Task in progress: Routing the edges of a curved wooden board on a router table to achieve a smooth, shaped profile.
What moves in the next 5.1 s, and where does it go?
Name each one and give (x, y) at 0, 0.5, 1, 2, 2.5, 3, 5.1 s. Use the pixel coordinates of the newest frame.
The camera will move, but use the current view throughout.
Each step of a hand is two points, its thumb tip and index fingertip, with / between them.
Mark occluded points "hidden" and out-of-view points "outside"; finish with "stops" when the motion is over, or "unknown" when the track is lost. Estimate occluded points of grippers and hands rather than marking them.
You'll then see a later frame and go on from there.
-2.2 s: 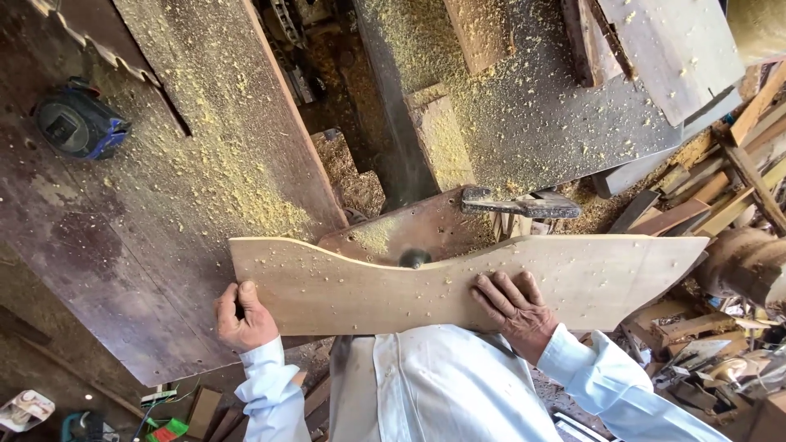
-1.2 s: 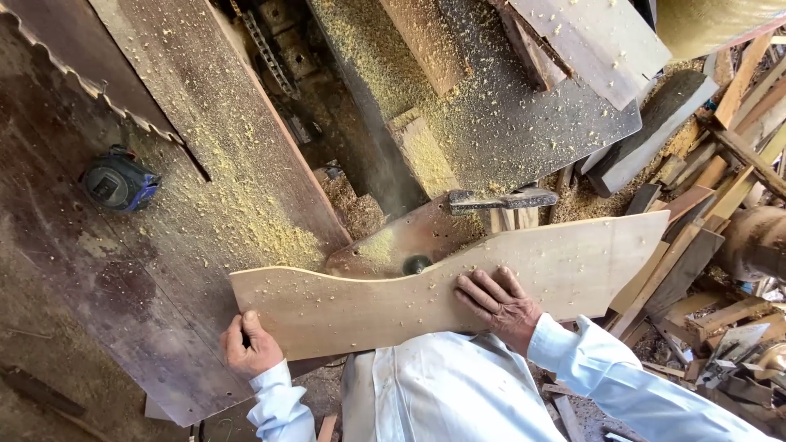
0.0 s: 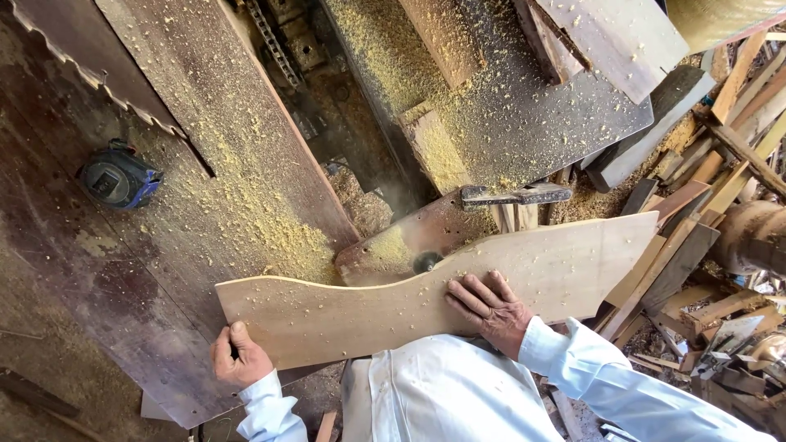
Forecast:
curved wooden board: (437, 300) (433, 303) (426, 307) (414, 313) (407, 318) (400, 323) (395, 359)
left hand: (237, 324)/(230, 327) (231, 330)/(227, 332) (227, 335)/(222, 338) (216, 346)/(216, 348) (210, 353)/(212, 354) (205, 359)/(207, 360) (196, 418)/(188, 423)
right hand: (473, 320)/(448, 298) (467, 323)/(440, 302) (463, 325)/(435, 305) (451, 332)/(422, 313) (443, 337)/(415, 317) (437, 342)/(409, 322) (586, 296)/(586, 320)

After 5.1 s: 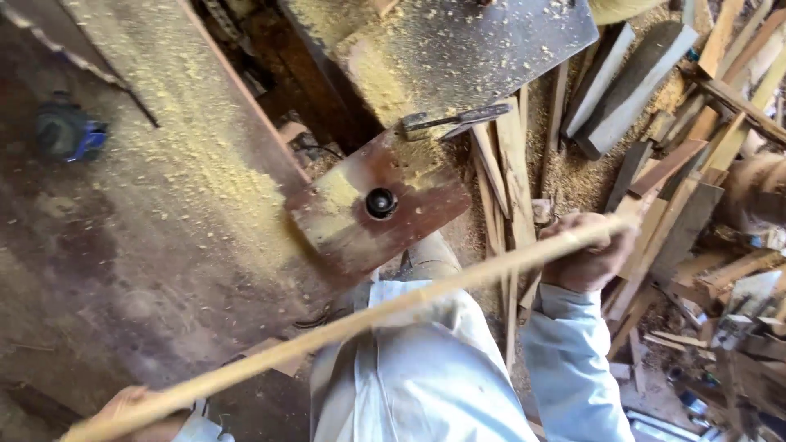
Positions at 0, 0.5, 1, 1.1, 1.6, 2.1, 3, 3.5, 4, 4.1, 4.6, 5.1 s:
curved wooden board: (368, 317) (338, 305) (335, 299) (335, 298) (335, 295) (340, 294) (347, 290) (354, 287) (359, 285) (359, 285) (365, 283) (374, 278)
left hand: (177, 392)/(170, 400) (163, 375)/(171, 390) (165, 371)/(169, 387) (164, 371)/(170, 386) (163, 368)/(170, 382) (167, 361)/(175, 377) (171, 351)/(177, 367) (175, 346)/(180, 362) (180, 345)/(185, 361) (181, 344)/(187, 360) (186, 342)/(191, 358) (192, 339)/(198, 357)
right hand: (557, 233)/(558, 255) (460, 199)/(476, 185) (460, 188)/(474, 185) (459, 187)/(475, 185) (463, 185)/(482, 199) (475, 185)/(493, 201) (490, 182)/(498, 188) (500, 178)/(504, 188) (509, 178)/(513, 187) (509, 178)/(518, 190) (517, 174)/(527, 190) (527, 171)/(531, 183)

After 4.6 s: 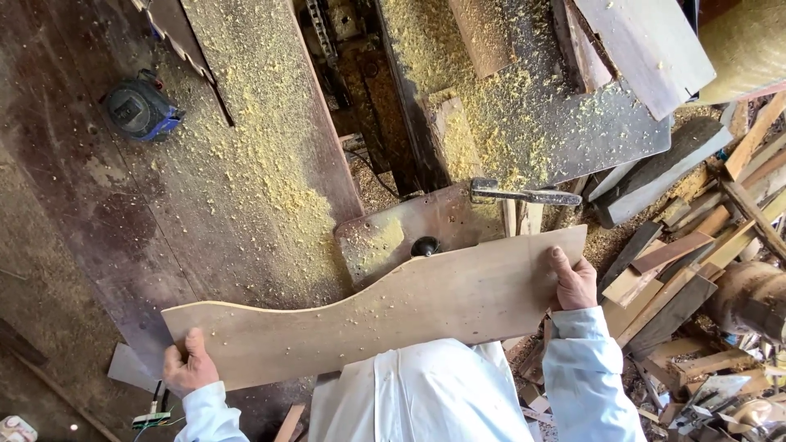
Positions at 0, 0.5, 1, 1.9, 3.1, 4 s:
curved wooden board: (386, 316) (395, 313) (399, 312) (379, 318) (350, 321) (337, 323)
left hand: (194, 329)/(193, 345) (201, 328)/(201, 345) (207, 325)/(203, 343) (186, 334)/(186, 351) (155, 336)/(157, 353) (146, 338)/(146, 355)
right hand: (557, 250)/(561, 266) (566, 250)/(566, 259) (572, 249)/(570, 252) (548, 254)/(550, 252) (511, 261)/(516, 256) (494, 263)/(500, 261)

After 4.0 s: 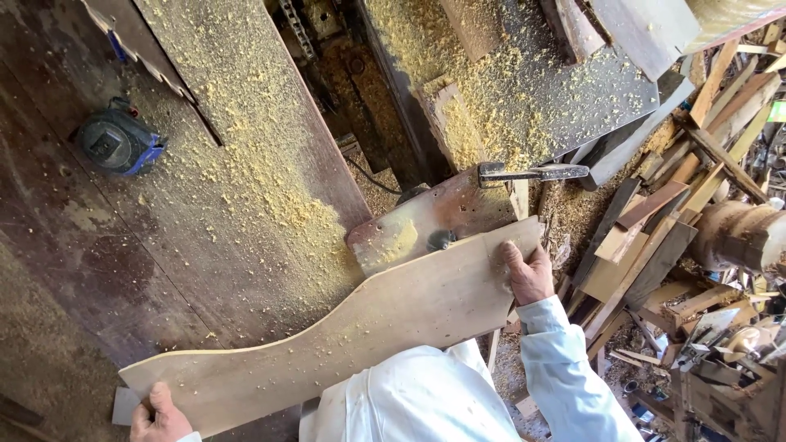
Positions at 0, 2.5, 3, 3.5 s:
curved wooden board: (356, 331) (288, 391) outside outside
right hand: (507, 246)/(509, 242) (434, 292)/(476, 278) (610, 410)/(576, 398) (702, 399)/(682, 416)

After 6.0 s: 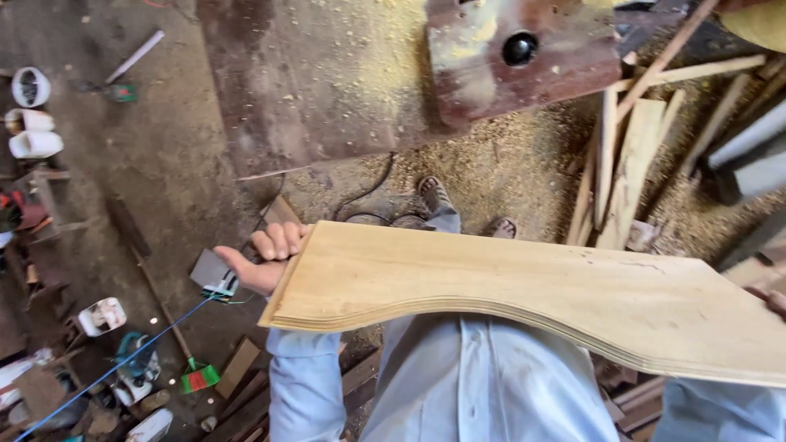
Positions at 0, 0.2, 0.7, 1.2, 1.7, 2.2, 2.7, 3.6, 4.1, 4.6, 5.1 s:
curved wooden board: (534, 280) (537, 286) (559, 261) (596, 183) (632, 117) (634, 108) (626, 105) (572, 95) (541, 101) (510, 113) (496, 121)
left hand: (219, 250)/(271, 261) (224, 245)/(276, 258) (258, 192)/(296, 188) (392, 131)/(363, 116) (424, 112)/(393, 90) (422, 92)/(393, 73) (418, 81)/(390, 61) (379, 77)/(351, 57) (359, 86)/(331, 66) (338, 105)/(310, 86) (331, 120)/(299, 94)
right hand: outside outside outside outside outside outside outside outside (774, 58)/outside (740, 63)/(778, 78) (736, 70)/(770, 78)

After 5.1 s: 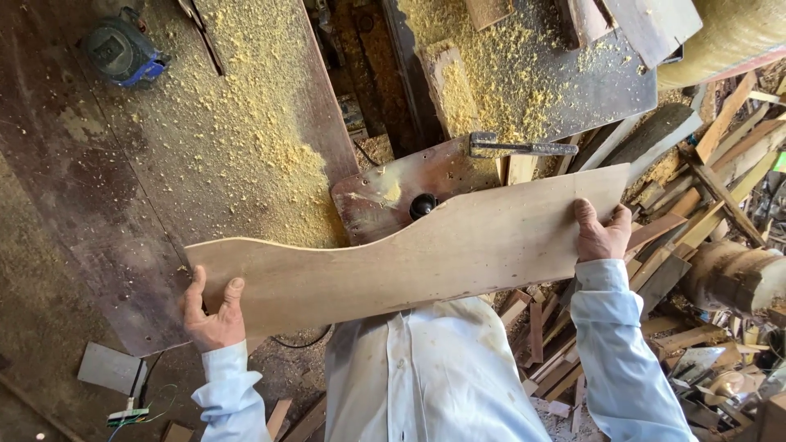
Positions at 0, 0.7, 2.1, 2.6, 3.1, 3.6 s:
curved wooden board: (415, 264) (415, 273) (405, 281) (394, 288) (374, 301) (351, 351)
left hand: (243, 281)/(199, 267) (235, 308)/(199, 299) (227, 322)/(189, 315) (222, 336)/(182, 329) (207, 355)/(164, 350) unknown
right hand: (590, 198)/(612, 202) (577, 210)/(597, 212) (565, 214)/(588, 208) (551, 214)/(574, 209) (524, 218)/(551, 208) (604, 287)/(559, 311)

